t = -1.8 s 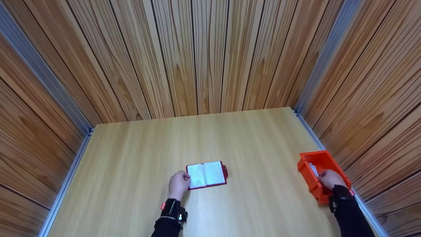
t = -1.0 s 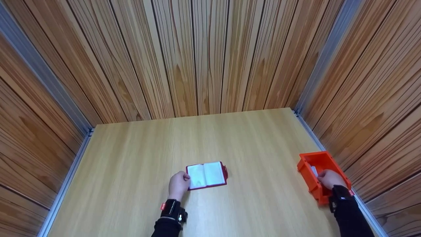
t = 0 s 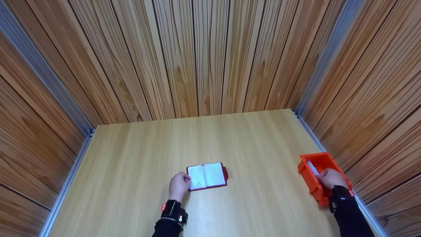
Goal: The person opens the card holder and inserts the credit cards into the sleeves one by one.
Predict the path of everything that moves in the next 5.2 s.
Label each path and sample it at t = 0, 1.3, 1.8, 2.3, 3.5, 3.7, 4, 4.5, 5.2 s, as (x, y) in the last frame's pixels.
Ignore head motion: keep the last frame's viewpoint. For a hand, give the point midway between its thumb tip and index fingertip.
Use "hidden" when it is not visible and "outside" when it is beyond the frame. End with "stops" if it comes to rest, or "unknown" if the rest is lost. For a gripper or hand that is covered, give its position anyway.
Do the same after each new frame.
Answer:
white credit card with dark logo: (314, 169) (319, 170) (322, 159) (312, 152) (264, 151) (258, 152) (245, 155) (225, 160) (212, 170)
right hand: (320, 179) (333, 173) (335, 164) (324, 155) (276, 155) (270, 155) (258, 158) (237, 163) (224, 173)

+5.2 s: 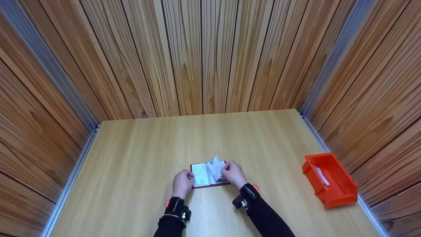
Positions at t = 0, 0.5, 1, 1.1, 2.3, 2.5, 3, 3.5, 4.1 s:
white credit card with dark logo: (216, 168) (213, 170) (211, 170) (210, 170) (203, 174) stops
right hand: (227, 171) (225, 173) (222, 174) (222, 174) (214, 178) (212, 178) (210, 180) (213, 173) (221, 164)

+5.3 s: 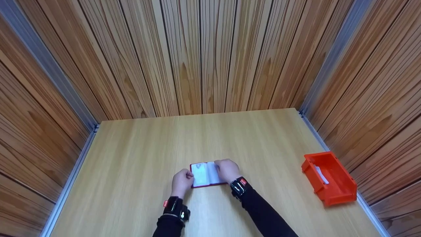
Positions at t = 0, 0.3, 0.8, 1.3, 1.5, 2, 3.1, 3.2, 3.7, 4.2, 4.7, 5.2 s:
right hand: (219, 165) (217, 166) (212, 167) (207, 167) (206, 167) (205, 168) (204, 169) (205, 169) (205, 169) (216, 164) (245, 156) (283, 153)

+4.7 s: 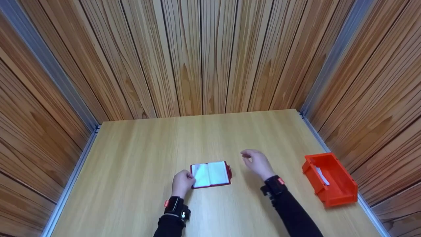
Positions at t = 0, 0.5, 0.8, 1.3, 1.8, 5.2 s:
right hand: (246, 157) (283, 154) (302, 155) (321, 160) (332, 167) (323, 177)

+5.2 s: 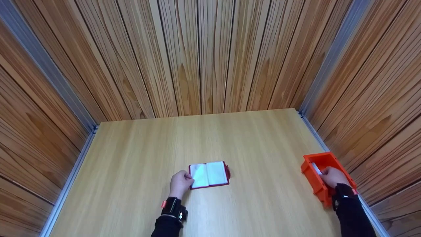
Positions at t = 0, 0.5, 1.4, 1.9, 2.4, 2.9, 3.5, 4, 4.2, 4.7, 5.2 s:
pale gray credit card: (318, 170) (317, 169) (323, 168) (323, 155) (303, 150) (282, 149) (264, 153) (246, 158) (239, 159) (226, 162) (218, 165)
right hand: (322, 177) (320, 173) (334, 166) (333, 153) (315, 148) (294, 149) (275, 153) (256, 157) (249, 159) (236, 161) (227, 164)

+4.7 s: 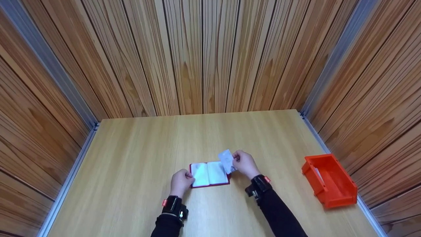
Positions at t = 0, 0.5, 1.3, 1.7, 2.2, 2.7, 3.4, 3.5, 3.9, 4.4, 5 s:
pale gray credit card: (227, 161) (219, 164) (213, 170) (211, 170) (209, 171) (207, 172) (203, 173) stops
right hand: (237, 161) (228, 163) (222, 167) (221, 168) (220, 169) (217, 169) (212, 171) stops

